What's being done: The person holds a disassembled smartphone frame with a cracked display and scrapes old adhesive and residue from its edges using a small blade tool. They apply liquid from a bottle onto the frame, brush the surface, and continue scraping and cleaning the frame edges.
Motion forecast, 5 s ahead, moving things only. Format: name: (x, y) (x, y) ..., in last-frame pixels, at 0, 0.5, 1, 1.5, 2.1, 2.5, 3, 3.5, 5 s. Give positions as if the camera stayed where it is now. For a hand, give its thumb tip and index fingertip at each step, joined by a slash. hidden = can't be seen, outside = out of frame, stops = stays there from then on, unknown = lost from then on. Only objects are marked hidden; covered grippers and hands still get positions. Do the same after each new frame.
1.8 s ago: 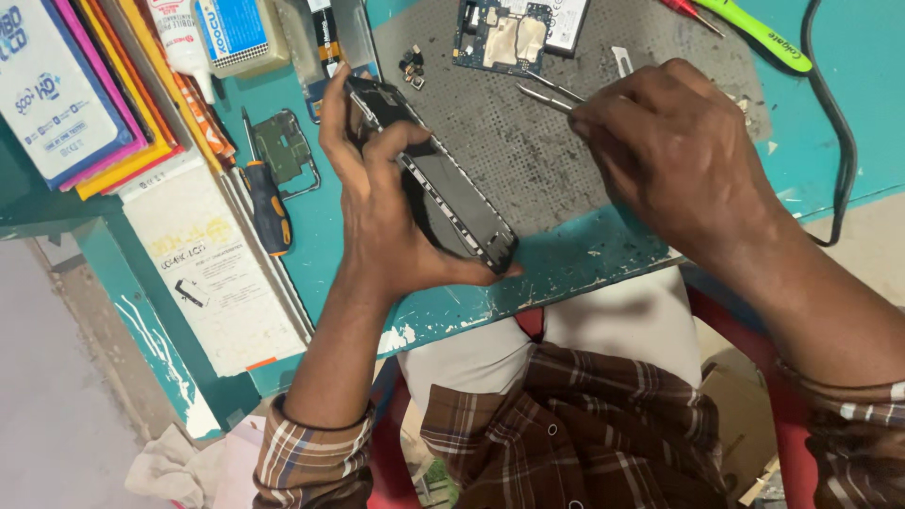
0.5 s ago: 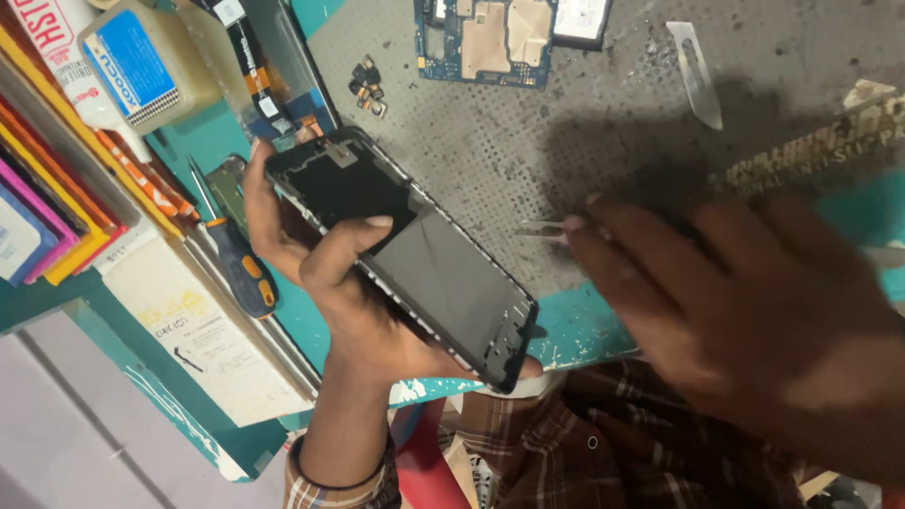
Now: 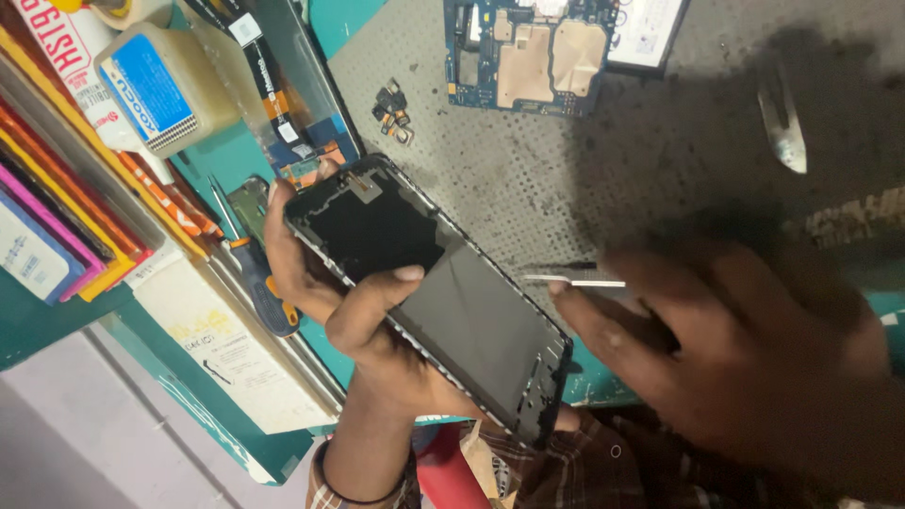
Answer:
metal tweezers: (622, 283) (609, 293) (610, 291) (609, 287) (607, 283) (601, 281) (593, 280) (608, 286) (594, 263)
left hand: (522, 308)/(394, 266) (525, 365)/(417, 290) (531, 372)/(420, 273) (557, 388)/(403, 271) (535, 374)/(406, 273) (529, 365)/(406, 272) (530, 350)/(404, 268) (528, 323)/(408, 261) (542, 354)/(424, 266)
right hand: (606, 351)/(579, 287) (574, 433)/(579, 300) (578, 418)/(580, 292) (577, 428)/(581, 291) (573, 415)/(579, 284) (579, 379)/(577, 281) (578, 379)/(573, 279) (592, 360)/(577, 291) (582, 329)/(559, 267)

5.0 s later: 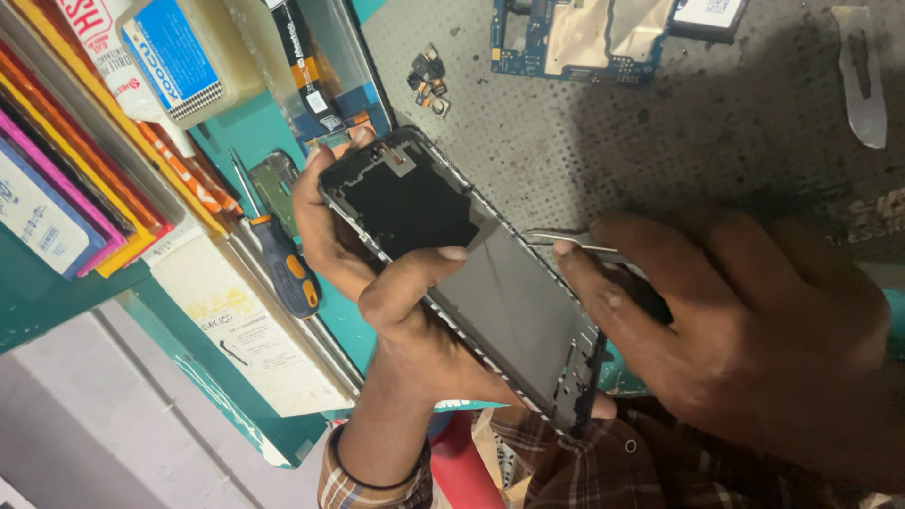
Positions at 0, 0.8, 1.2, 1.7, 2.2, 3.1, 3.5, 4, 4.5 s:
black smartphone frame: (464, 279) (462, 277) (461, 277) (459, 275) (458, 272) (447, 266) stops
metal tweezers: (622, 250) (622, 255) (615, 253) (613, 254) (641, 290) (633, 285) (640, 285) (639, 285) (656, 312)
left hand: (567, 342)/(448, 249) (555, 330)/(442, 249) (561, 340)/(439, 245) (558, 328)/(431, 241) (592, 371)/(427, 237) (564, 323)/(417, 238) (577, 348)/(419, 231) (582, 355)/(420, 233) (569, 321)/(417, 231)
right hand: (607, 318)/(585, 254) (612, 319)/(588, 258) (604, 320)/(585, 257) (603, 322)/(588, 263) (639, 360)/(613, 292) (630, 347)/(608, 290) (636, 356)/(605, 292) (627, 349)/(605, 290) (660, 385)/(629, 315)

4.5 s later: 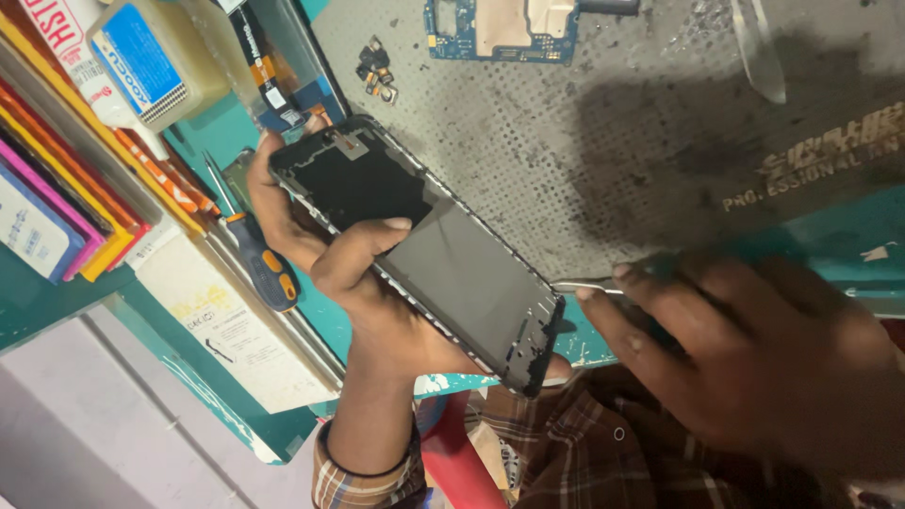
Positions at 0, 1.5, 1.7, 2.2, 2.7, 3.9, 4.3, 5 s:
black smartphone frame: (419, 252) (416, 251) (416, 249) (413, 249) (414, 251) (454, 255) (470, 250) (464, 252)
metal tweezers: (629, 291) (620, 268) (619, 269) (619, 273) (628, 283) (619, 183) (651, 106) (634, 107)
left hand: (538, 300)/(382, 218) (543, 293)/(377, 225) (534, 260)/(376, 214) (541, 287)/(377, 218) (538, 314)/(375, 221) (567, 356)/(385, 221) (581, 357)/(390, 205) (579, 364)/(401, 204)
right hand: (638, 363)/(603, 295) (613, 331)/(581, 274) (614, 334)/(582, 275) (617, 340)/(587, 281) (624, 349)/(593, 288) (616, 265)/(551, 207) (569, 158)/(514, 115) (548, 174)/(500, 134)

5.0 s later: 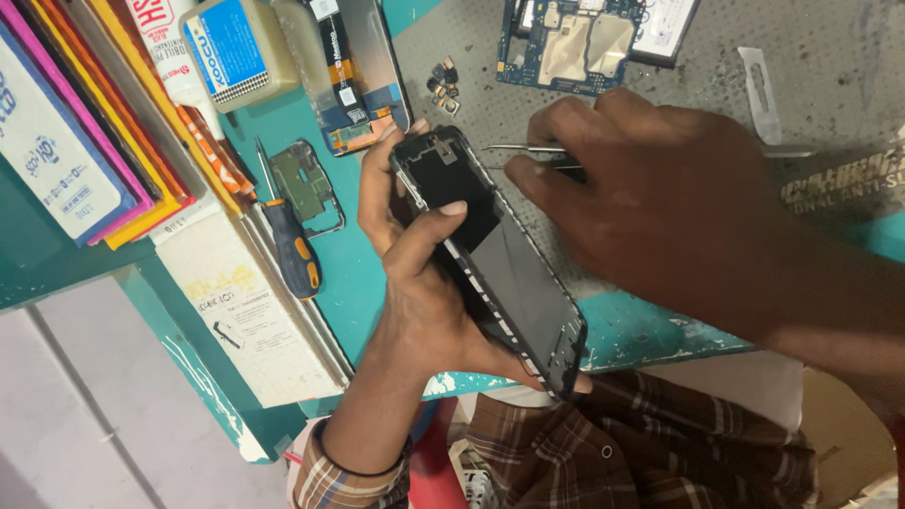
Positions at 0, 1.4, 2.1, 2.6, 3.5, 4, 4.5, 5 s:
black smartphone frame: (489, 260) (488, 262) (479, 259) (475, 256) (474, 252) (473, 251) (481, 253) (477, 266)
metal tweezers: (648, 151) (687, 165) (686, 159) (634, 247) (657, 245) (677, 248) (661, 125) (604, 122)
left hand: (579, 378)/(448, 206) (579, 382)/(442, 204) (564, 360)/(434, 205) (561, 363)/(430, 205) (560, 363)/(430, 198) (558, 362)/(432, 198) (555, 359)/(414, 187) (553, 378)/(415, 204)
right hand: (566, 201)/(528, 161) (582, 260)/(598, 219) (593, 267)/(574, 222) (595, 286)/(560, 234) (577, 273)/(551, 226) (583, 275)/(557, 231) (544, 180)/(511, 139) (520, 162)/(498, 133)

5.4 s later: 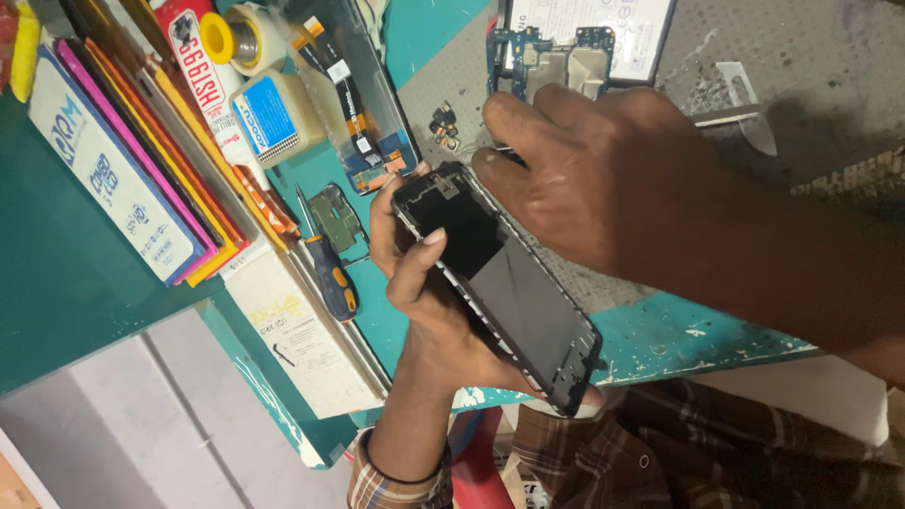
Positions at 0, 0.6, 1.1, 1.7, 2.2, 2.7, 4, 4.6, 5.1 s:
metal tweezers: (611, 134) (613, 127) (607, 114) (610, 104) (604, 99) (614, 103) (629, 108) stops
left hand: (586, 391)/(429, 234) (585, 381)/(437, 234) (584, 371)/(436, 229) (605, 373)/(441, 229) (601, 379)/(442, 229) (596, 372)/(440, 227) (593, 365)/(443, 232) stops
right hand: (531, 182)/(506, 156) (565, 188)/(506, 145) (555, 172)/(501, 143) (542, 162)/(501, 147) (538, 160)/(491, 149) (522, 167)/(497, 155) (515, 180)/(501, 156) (524, 180)/(501, 158) (529, 178)/(501, 156)

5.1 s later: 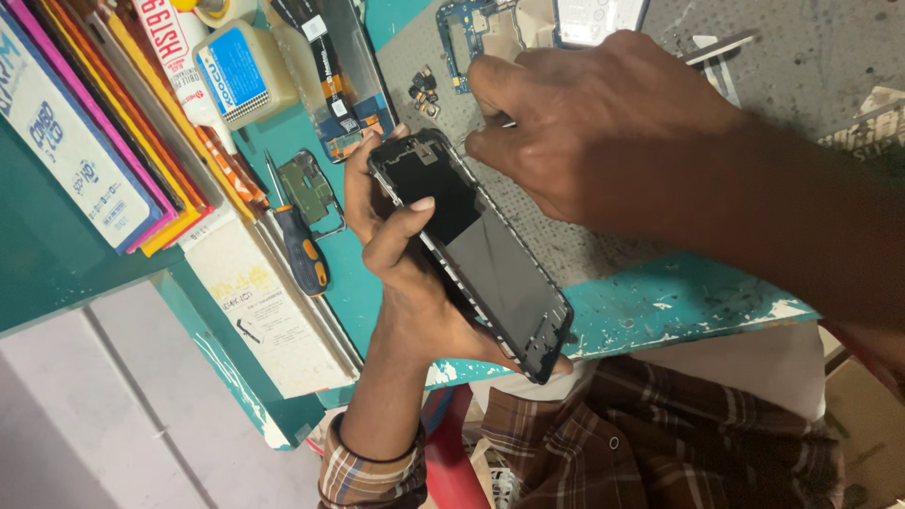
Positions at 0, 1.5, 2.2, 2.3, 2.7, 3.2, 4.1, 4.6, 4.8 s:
black smartphone frame: (471, 252) (467, 253) (465, 251) (463, 250) (388, 248) (415, 254) (392, 257) (388, 256) (405, 262)
metal tweezers: (608, 89) (636, 117) (644, 124) (637, 119) (593, 132) (621, 128) stops
green and black toothbrush: hidden hidden hidden hidden outside outside (625, 280) (677, 281) (631, 281)
left hand: (559, 344)/(418, 202) (554, 352)/(414, 206) (557, 350)/(408, 205) (555, 349)/(407, 205) (521, 312)/(313, 232) (521, 276)/(351, 236) (505, 308)/(354, 261) (473, 292)/(331, 258) (484, 302)/(353, 262)
right hand: (507, 156)/(480, 132) (557, 215)/(520, 196) (552, 212)/(530, 195) (551, 212)/(519, 198) (532, 187)/(509, 162) outside (674, 301)/(607, 249) (714, 309)/(676, 260) (675, 309)/(624, 269)

